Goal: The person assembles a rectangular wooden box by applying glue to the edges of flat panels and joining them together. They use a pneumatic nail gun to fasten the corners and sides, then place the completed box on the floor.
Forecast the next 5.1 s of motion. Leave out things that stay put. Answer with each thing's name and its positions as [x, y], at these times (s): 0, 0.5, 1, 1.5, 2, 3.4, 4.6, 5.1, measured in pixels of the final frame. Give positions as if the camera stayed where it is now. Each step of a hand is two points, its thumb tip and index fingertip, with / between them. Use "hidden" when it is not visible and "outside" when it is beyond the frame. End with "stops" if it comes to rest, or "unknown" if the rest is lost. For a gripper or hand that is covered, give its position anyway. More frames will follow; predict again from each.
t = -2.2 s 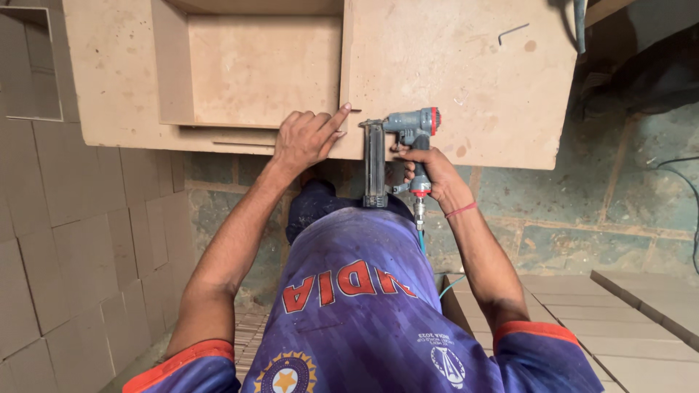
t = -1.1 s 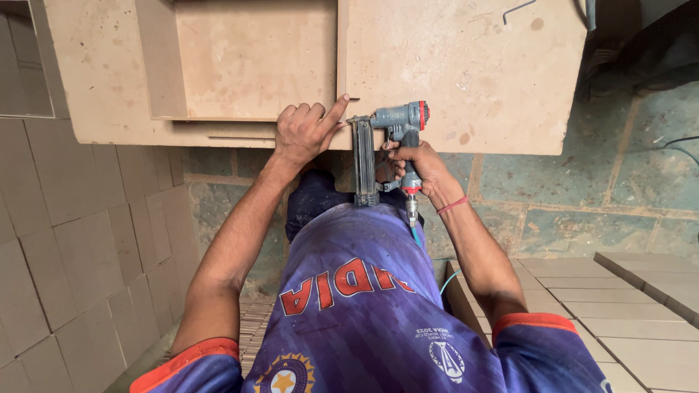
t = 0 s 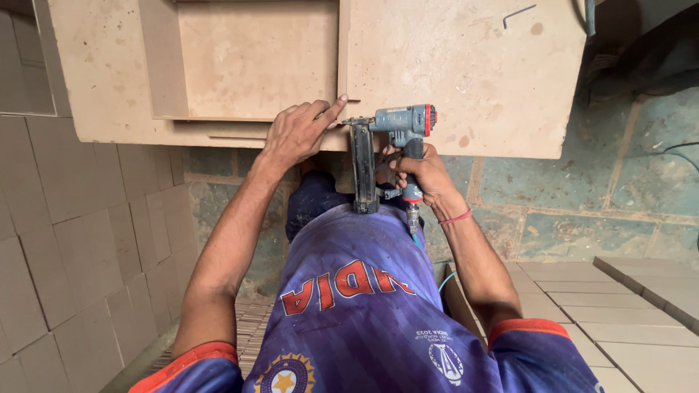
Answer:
grey and red pneumatic nail gun: [392, 144] [396, 143] [377, 168] [365, 161] [364, 163] [375, 159] outside outside
left hand: [325, 120]/[345, 95] [322, 120]/[346, 96] [335, 159]/[337, 154] [344, 156]/[339, 155] [339, 159]/[334, 150] [319, 152]/[321, 145] outside outside
right hand: [395, 165]/[388, 154] [400, 163]/[395, 151] [377, 205]/[372, 150] [369, 201]/[358, 158] [371, 208]/[357, 160] [381, 202]/[374, 146] outside outside

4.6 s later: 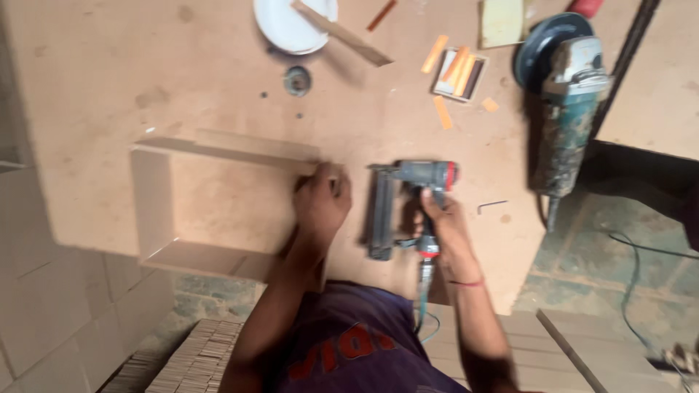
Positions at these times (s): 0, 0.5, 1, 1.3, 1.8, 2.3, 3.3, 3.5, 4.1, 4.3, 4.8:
grey and red pneumatic nail gun: [411, 200] [387, 191] [381, 187] [380, 189] [377, 178] [385, 186] [386, 188] [386, 189] [387, 197] [387, 198] [405, 171]
left hand: [344, 172]/[335, 168] [335, 169]/[329, 161] [336, 167]/[331, 156] [335, 168]/[332, 157] [335, 169]/[330, 161] [334, 169]/[330, 160] [338, 173]/[322, 150] stops
right hand: [424, 188]/[417, 199] [401, 182]/[387, 194] [392, 181]/[384, 193] [391, 180]/[382, 193] [389, 169]/[380, 183] [394, 178]/[385, 192] [397, 182]/[385, 194] [397, 184]/[386, 195] [397, 195]/[389, 203] [398, 196]/[390, 204] [409, 172]/[408, 177]

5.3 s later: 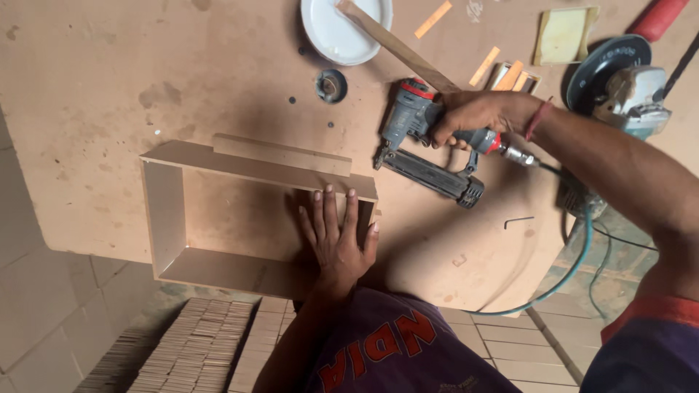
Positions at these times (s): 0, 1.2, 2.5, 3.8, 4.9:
grey and red pneumatic nail gun: [431, 144] [426, 145] [439, 156] [425, 214] [217, 74]
left hand: [374, 225]/[352, 191] [378, 226]/[358, 193] [380, 227]/[358, 194] [165, 196]/[120, 162] [162, 130]/[163, 116]
right hand: [432, 144]/[430, 140] [433, 148]/[425, 139] [455, 165]/[449, 156] [422, 236]/[437, 221] [223, 102]/[227, 91]

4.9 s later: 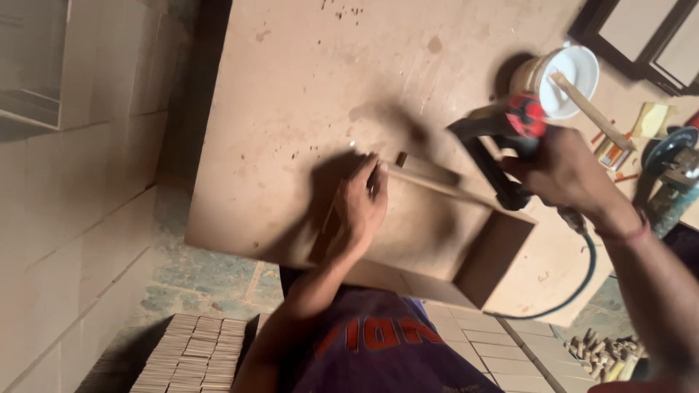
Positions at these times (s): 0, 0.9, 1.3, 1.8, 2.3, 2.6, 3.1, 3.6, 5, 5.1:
grey and red pneumatic nail gun: [511, 144] [402, 142] [411, 143] [407, 145] [411, 149] [417, 147] [418, 148] [423, 145] [421, 111] [428, 108]
left hand: [383, 170]/[376, 155] [372, 177]/[369, 173] [372, 178]/[368, 175] [369, 175]/[368, 171] [372, 177]/[369, 174] [369, 193]/[366, 170] [362, 218]/[371, 183] [365, 213]/[367, 179] [359, 205]/[339, 169] [354, 199]/[337, 167]
right hand: [513, 166]/[511, 157] [409, 145]/[414, 141] [416, 144]/[416, 138] [415, 148]/[421, 141] [419, 150]/[422, 141] [422, 149]/[408, 135] [427, 152]/[429, 146] [427, 147]/[412, 130] [438, 134]/[419, 107] [433, 122]/[419, 106]

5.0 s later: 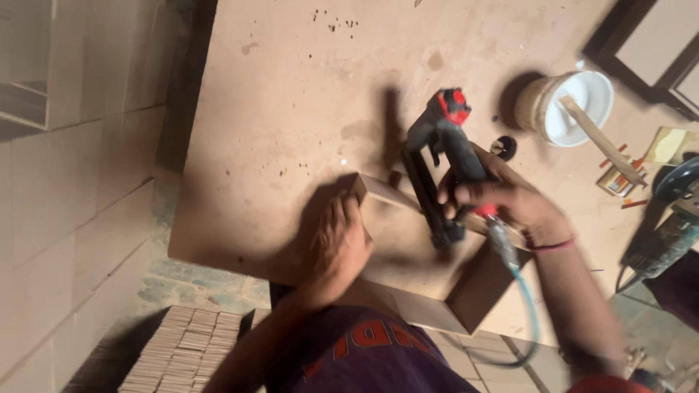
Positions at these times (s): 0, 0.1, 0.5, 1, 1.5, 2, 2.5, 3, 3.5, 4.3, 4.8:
grey and red pneumatic nail gun: [448, 158] [457, 158] [412, 175] [286, 199] [297, 201] [299, 200] [298, 199] [296, 200] [285, 222] outside [378, 392]
left hand: [367, 234]/[349, 194] [361, 227]/[347, 192] [336, 213]/[326, 187] [242, 171]/[257, 144] [265, 162]/[297, 159] [269, 159]/[299, 159] [268, 159]/[298, 160] [272, 159]/[295, 161] [269, 166]/[264, 148] [341, 309]/[358, 306] [344, 295]/[360, 293]
right hand: [463, 192]/[446, 150] [460, 179]/[447, 149] [389, 211]/[419, 158] [237, 236]/[293, 191] [250, 221]/[305, 202] [249, 219]/[306, 200] [248, 219]/[301, 202] [241, 220]/[299, 205] [228, 245]/[299, 233] outside outside

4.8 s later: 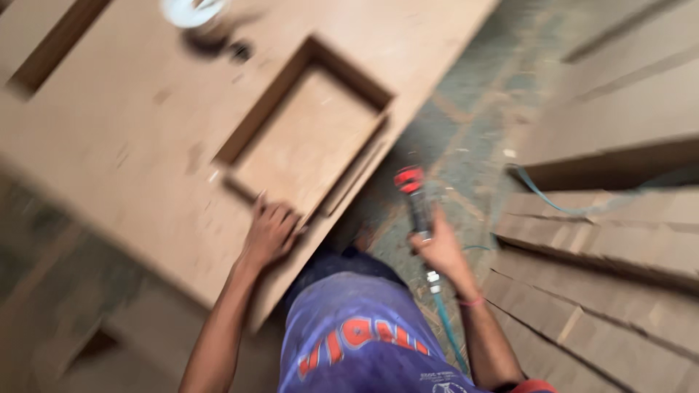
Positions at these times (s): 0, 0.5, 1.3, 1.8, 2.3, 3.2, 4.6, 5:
grey and red pneumatic nail gun: [415, 202] [414, 217] [379, 232] [377, 233] [375, 232] [375, 229] [385, 229] [354, 229]
left hand: [300, 231]/[298, 218] [308, 218]/[306, 191] [338, 200]/[350, 188] [342, 200]/[357, 188] [348, 193]/[356, 186] [339, 192]/[362, 175] [342, 183]/[346, 169] [315, 195]/[310, 179]
right hand: [412, 238]/[437, 199] [413, 236]/[439, 208] [384, 234]/[378, 231] [374, 241]/[372, 235] [371, 240]/[370, 233] [372, 241]/[369, 231] [382, 241]/[380, 231] [356, 253]/[375, 219]

